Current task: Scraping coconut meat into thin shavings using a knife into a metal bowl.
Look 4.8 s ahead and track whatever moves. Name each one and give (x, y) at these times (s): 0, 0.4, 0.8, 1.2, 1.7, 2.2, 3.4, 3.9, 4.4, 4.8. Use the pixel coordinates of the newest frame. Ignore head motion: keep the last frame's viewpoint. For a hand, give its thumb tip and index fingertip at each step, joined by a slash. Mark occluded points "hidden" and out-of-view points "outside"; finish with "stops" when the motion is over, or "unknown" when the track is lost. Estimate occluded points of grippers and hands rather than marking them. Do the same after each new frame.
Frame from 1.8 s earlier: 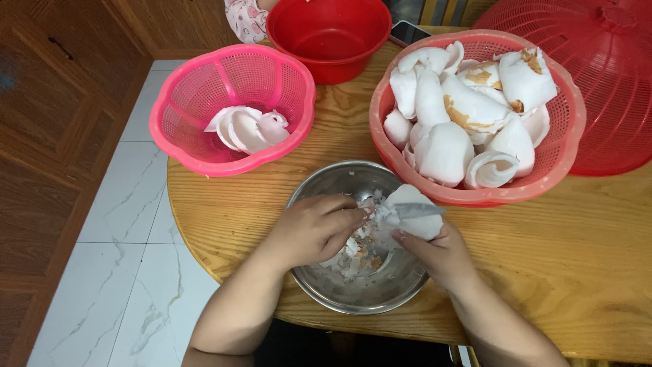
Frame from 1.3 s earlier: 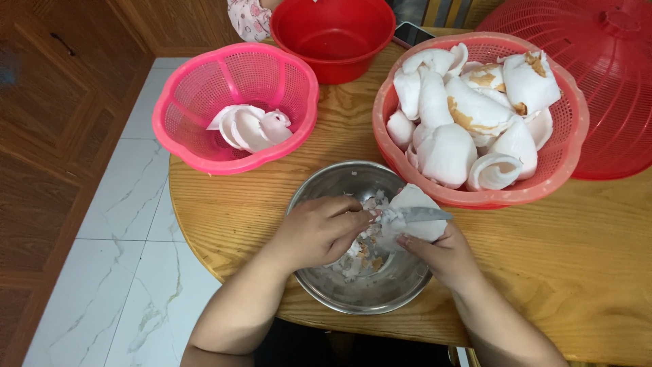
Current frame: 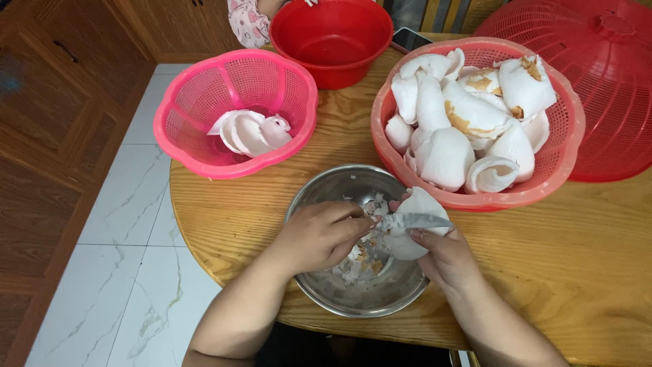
small knife with yellow handle: (385, 221) (385, 218) (384, 217) (371, 196) (382, 227) (386, 228) (381, 217) (377, 213) (372, 207) (371, 198)
white coconut meat piece: (416, 222) (413, 224) (409, 227) (408, 227) (414, 214) (411, 219) (404, 214) stops
left hand: (365, 229)/(371, 226) (364, 226)/(372, 223) (366, 225)/(373, 221) (353, 211)/(363, 203) (365, 231)/(370, 231) (368, 232)/(372, 231) (362, 225)/(370, 222) (360, 221)/(369, 220) (355, 217)/(364, 212) (354, 215)/(359, 207)
right hand: (403, 232)/(408, 192) (400, 233)/(404, 196) (398, 231)/(398, 211) (396, 234)/(397, 211) (384, 233)/(396, 187) (381, 236)/(396, 187) (389, 235)/(381, 214) (389, 226)/(378, 206) (390, 226)/(384, 211) (391, 229)/(388, 212)

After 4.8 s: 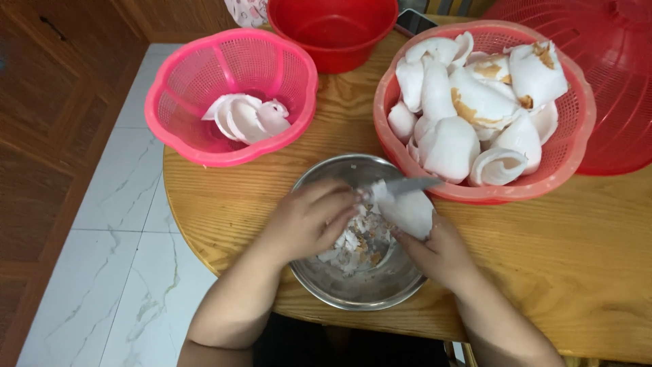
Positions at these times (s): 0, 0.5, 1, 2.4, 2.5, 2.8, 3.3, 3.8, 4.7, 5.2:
small knife with yellow handle: (375, 191) (361, 179) (391, 220) (393, 219) (393, 218) (394, 220) (388, 210) (390, 221) (390, 226) (391, 219)
left hand: (357, 208)/(362, 200) (340, 192)/(353, 184) (366, 227)/(379, 222) (368, 227)/(384, 222) (367, 224)/(383, 220) (365, 225)/(384, 222) (362, 221)/(375, 216) (363, 228)/(380, 225) stops
right hand: (394, 222)/(391, 205) (392, 229)/(385, 203) (383, 234)/(388, 195) (400, 248)/(409, 207) (403, 249)/(411, 206) (400, 250)/(400, 222) (400, 246)/(398, 216) (400, 238)/(404, 200) (404, 239)/(405, 252) (401, 236)/(397, 239)

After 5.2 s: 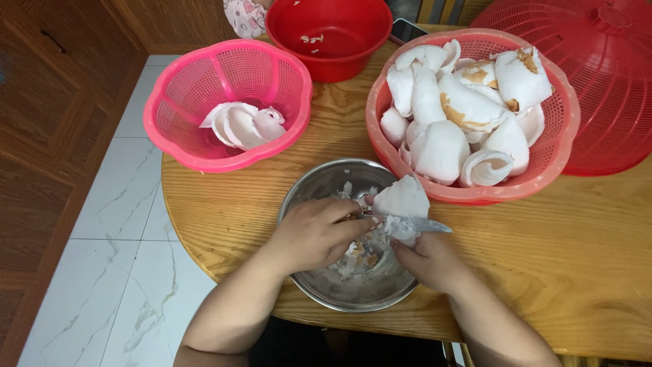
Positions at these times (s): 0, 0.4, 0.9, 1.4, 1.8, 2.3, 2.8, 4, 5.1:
small knife with yellow handle: (383, 219) (383, 218) (382, 213) (374, 202) (362, 188) (370, 206) (360, 204) (345, 195) (337, 182)
white coconut meat piece: (401, 208) (400, 211) (397, 214) (391, 223) (397, 222) (399, 225) (399, 213) (399, 211) (406, 217)
left hand: (356, 228)/(373, 225) (356, 227)/(373, 223) (353, 223)/(369, 217) (347, 213)/(362, 210) (341, 202)/(355, 194) (348, 215)/(359, 211) (340, 211)/(355, 205) (338, 203)/(349, 194) (330, 189)/(340, 175)
right hand: (395, 237)/(392, 240) (392, 237)/(382, 229) (387, 236)/(372, 212) (387, 245)/(373, 222) (392, 254)/(380, 227) (395, 255)/(383, 224) (391, 245)/(387, 205) (398, 238)/(394, 201) (400, 254)/(397, 198)

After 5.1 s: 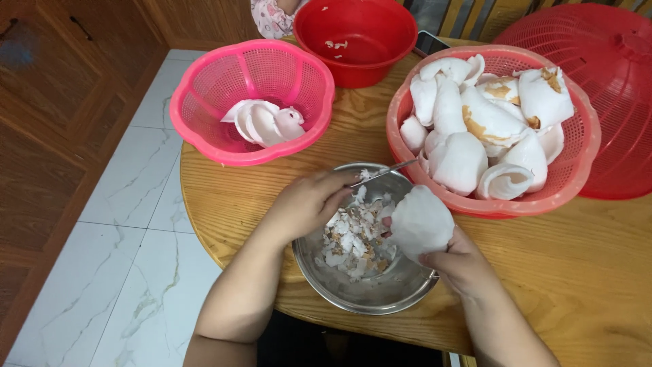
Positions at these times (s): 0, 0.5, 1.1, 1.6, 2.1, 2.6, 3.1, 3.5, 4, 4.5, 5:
small knife with yellow handle: (357, 183) (353, 177) (367, 192) (396, 222) (387, 207) (381, 209) (385, 217) (385, 227) (386, 237) (387, 215) (390, 228)
white coconut meat piece: (421, 224) (437, 214) (426, 217) (438, 211) (436, 213) (427, 215) (419, 219) (420, 218) (422, 218) (426, 220) (423, 224)
left hand: (350, 189)/(360, 177) (339, 193)/(361, 176) (357, 205)/(369, 181) (376, 228)/(385, 224) (366, 217)/(377, 212) (358, 211)/(377, 206) (364, 215)/(385, 213) (366, 223)/(382, 225) (366, 233)/(382, 236) (365, 214)/(383, 214) (372, 223)/(386, 227)
right hand: (412, 260)/(412, 205) (417, 246)/(432, 184) (417, 248)/(418, 185) (429, 231)/(432, 180) (431, 230)/(431, 180) (464, 212)/(418, 179) (466, 201)/(410, 181) (455, 198)/(407, 182) (456, 200)/(412, 182) (461, 200)/(414, 182) (450, 201)/(410, 188)

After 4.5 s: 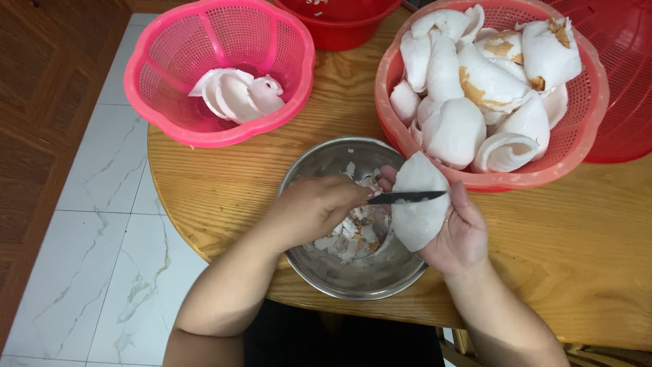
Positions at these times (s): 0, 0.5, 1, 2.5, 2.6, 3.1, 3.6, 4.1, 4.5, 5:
small knife with yellow handle: (377, 199) (381, 213) (381, 219) (389, 247) (390, 242) (389, 219) (390, 226) (387, 229) (385, 232) (382, 233)
left hand: (352, 198)/(372, 198) (360, 208)/(376, 212) (361, 213)/(374, 218) (368, 236)/(382, 240) (369, 231)/(382, 236) (374, 215)/(386, 216) (373, 220)/(384, 222) (370, 224)/(382, 225) stops
right hand: (458, 178)/(406, 160) (446, 179)/(402, 166) (443, 176)/(407, 162) (443, 179)/(414, 165) (448, 178)/(417, 164) (439, 181)/(408, 167) stops

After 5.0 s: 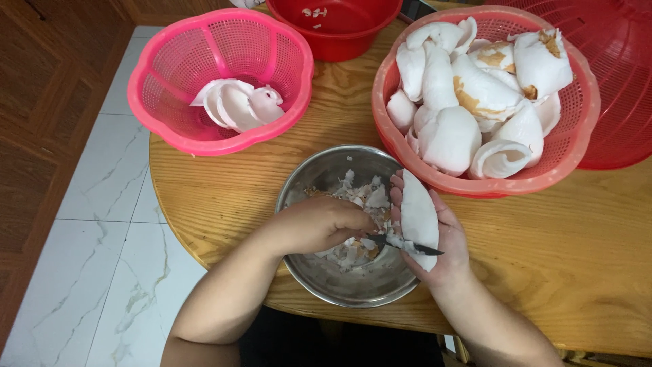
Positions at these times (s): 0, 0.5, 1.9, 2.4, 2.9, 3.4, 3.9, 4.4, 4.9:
small knife with yellow handle: (379, 239) (381, 247) (359, 219) (322, 182) (303, 203) (310, 191) (325, 182) (363, 157) (373, 166)
white coconut meat piece: (419, 218) (420, 217) (440, 213) (439, 203) (430, 201) (424, 203) (423, 205) (402, 189) (426, 188)
left hand: (363, 231)/(377, 230) (366, 239)/(381, 238) (342, 208)/(366, 211) (306, 201)/(344, 174) (304, 221)/(321, 206) (317, 224)/(311, 221) (325, 214)/(335, 162) (356, 165)/(381, 140) (355, 175)/(383, 150)
right hand: (429, 186)/(405, 176) (431, 186)/(406, 175) (460, 184)/(432, 169) (473, 182)/(443, 157) (458, 182)/(423, 159) (452, 184)/(416, 159) (455, 183)/(414, 161) (438, 151)/(387, 140) (480, 162)/(413, 145)

